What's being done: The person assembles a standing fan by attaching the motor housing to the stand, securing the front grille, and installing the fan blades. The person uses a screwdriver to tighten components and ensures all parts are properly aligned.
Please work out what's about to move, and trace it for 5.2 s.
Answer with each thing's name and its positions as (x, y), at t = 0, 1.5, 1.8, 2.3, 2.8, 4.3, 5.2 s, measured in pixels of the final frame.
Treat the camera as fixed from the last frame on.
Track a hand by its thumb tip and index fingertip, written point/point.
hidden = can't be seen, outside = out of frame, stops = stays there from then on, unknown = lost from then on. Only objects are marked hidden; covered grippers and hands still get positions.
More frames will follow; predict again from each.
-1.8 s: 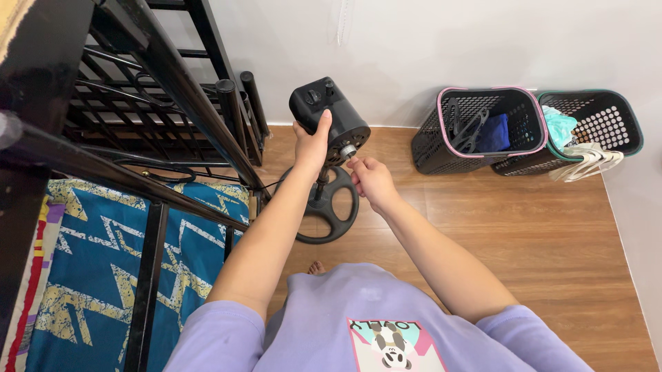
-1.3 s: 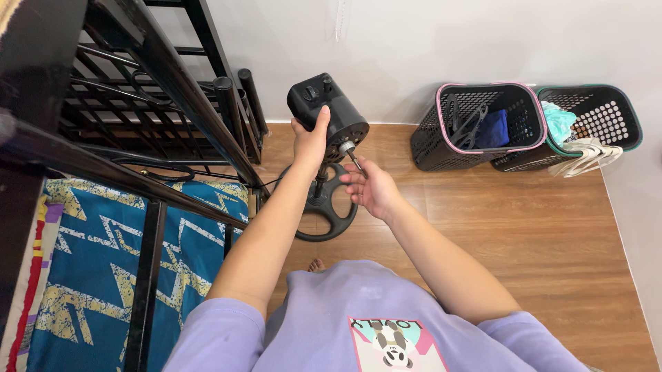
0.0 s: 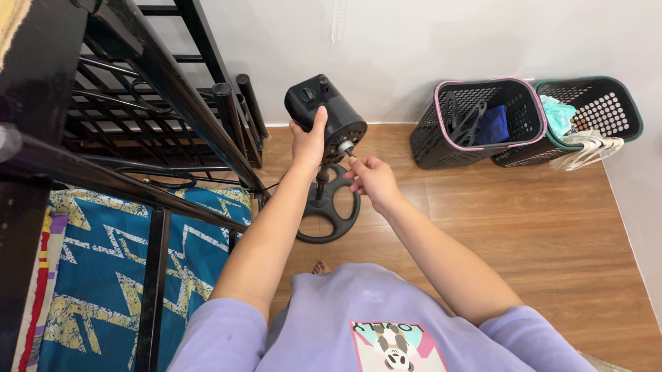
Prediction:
black fan stand with motor housing: (328, 117) (315, 84) (316, 81) (316, 77) (317, 77) (318, 130) (331, 125)
left hand: (322, 111)/(299, 116) (303, 61)/(295, 85) (303, 58)/(299, 84) (303, 53)/(298, 82) (304, 53)/(302, 84) (330, 173)/(322, 151) (337, 170)/(333, 154)
right hand: (352, 159)/(351, 167) (335, 125)/(343, 124) (334, 119)/(341, 125) (334, 115)/(342, 120) (345, 107)/(341, 123) (347, 125)/(336, 136) (348, 126)/(353, 134)

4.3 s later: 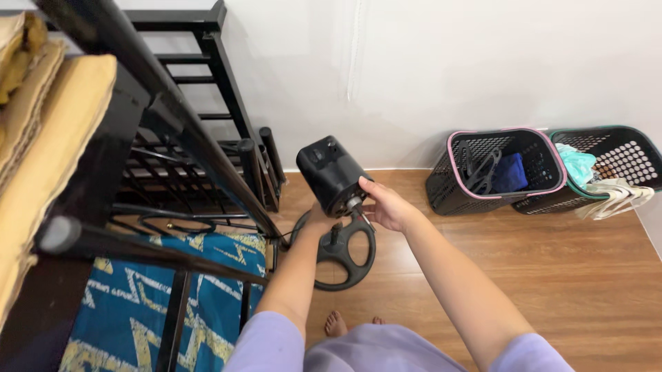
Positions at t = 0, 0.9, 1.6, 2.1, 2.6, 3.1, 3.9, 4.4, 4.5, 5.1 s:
black fan stand with motor housing: (333, 176) (347, 172) stops
left hand: (344, 216)/(336, 194) (350, 214)/(347, 197) (359, 149)/(349, 132) (357, 128)/(357, 139) (356, 145)/(349, 135) (356, 138)/(353, 132) (355, 144)/(350, 139) (354, 141)/(359, 132) (352, 137)/(353, 121) (353, 143)/(353, 136)
right hand: (363, 177)/(351, 184) (364, 178)/(368, 182) (363, 177)/(367, 183) (361, 177)/(367, 184) (356, 182)/(368, 192) stops

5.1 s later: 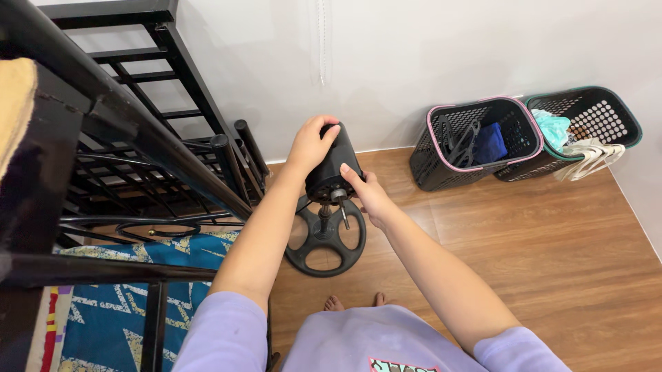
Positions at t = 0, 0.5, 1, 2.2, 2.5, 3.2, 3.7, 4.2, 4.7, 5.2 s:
black fan stand with motor housing: (333, 164) (337, 160) (340, 149) (342, 145) (341, 140) (336, 154) stops
left hand: (335, 130)/(334, 123) (346, 151)/(299, 136) (364, 154)/(302, 136) (370, 158)/(309, 139) (368, 146)/(320, 123) (340, 136)/(330, 135) (346, 128)/(336, 139) (362, 143)/(310, 155) stops
right hand: (344, 167)/(359, 174) (356, 131)/(354, 119) (338, 127)/(327, 126) (349, 127)/(327, 124) (331, 118)/(310, 118) (337, 128)/(313, 136) (342, 130)/(317, 135) (339, 135)/(327, 136) (330, 128)/(327, 135) (336, 126)/(317, 133)

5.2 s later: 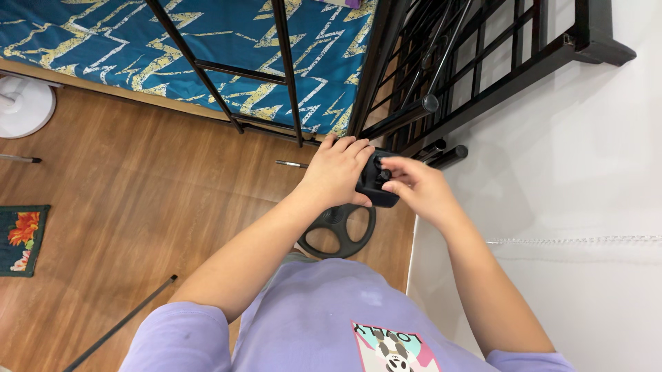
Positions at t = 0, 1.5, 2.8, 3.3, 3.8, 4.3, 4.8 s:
black fan stand with motor housing: (362, 176) (352, 178) (383, 228) (384, 226) (384, 223) (377, 224) (381, 227)
left hand: (366, 207)/(367, 146) (364, 198)/(390, 174) (390, 214)/(406, 203) (398, 212)/(412, 202) (400, 210)/(414, 198) (391, 210)/(407, 205) (393, 211)/(406, 205)
right hand: (390, 187)/(387, 164) (387, 185)/(378, 176) (400, 240)/(417, 250) (414, 238)/(424, 235) (413, 239)/(417, 224) (402, 234)/(417, 225) (373, 260)/(375, 254)

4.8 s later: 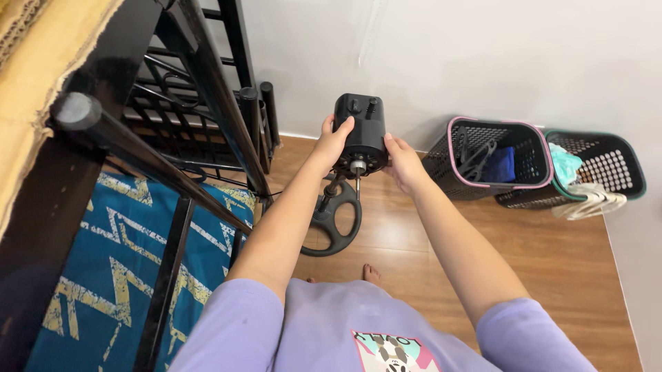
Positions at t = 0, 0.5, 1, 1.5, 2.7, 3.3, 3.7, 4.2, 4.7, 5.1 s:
black fan stand with motor housing: (359, 133) (357, 136) (355, 133) (344, 114) (344, 136) (346, 130) (345, 128) (348, 121) (354, 125) (353, 111)
left hand: (350, 119)/(335, 117) (347, 119)/(332, 117) (344, 116)/(328, 115) (334, 94)/(319, 96) (319, 118)/(343, 132) (321, 111)/(336, 124) (311, 136)/(311, 138) (339, 119)/(318, 116) (337, 122)/(316, 118) (310, 125)/(305, 122)
right hand: (389, 135)/(379, 139) (398, 152)/(396, 161) (363, 182)/(352, 194) (346, 158)/(342, 168) (372, 126)/(352, 136) (374, 119)/(357, 131) (378, 132)/(372, 137) (351, 161)/(342, 170) (347, 161)/(345, 171) (371, 126)/(366, 130)

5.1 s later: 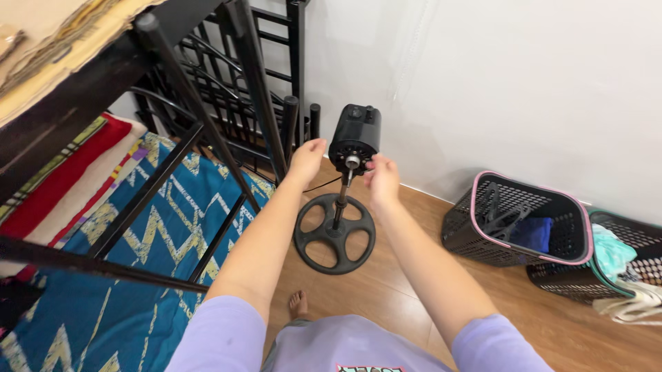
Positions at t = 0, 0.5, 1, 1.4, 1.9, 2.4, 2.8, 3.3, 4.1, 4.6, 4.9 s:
black wire rear fan grille: hidden outside outside outside outside outside outside outside (268, 45) (337, 81) (337, 87)
black plastic grille lock nut: hidden outside outside outside outside outside outside outside (334, 111) (330, 128) (330, 132)
left hand: (324, 142)/(323, 141) (115, 14)/(126, 13) outside outside outside outside outside unknown
right hand: (378, 154)/(375, 158) (213, 20)/(209, 44) outside outside outside outside outside outside (343, 95)/(336, 77) (310, 67)/(310, 85) (309, 79)/(311, 84)

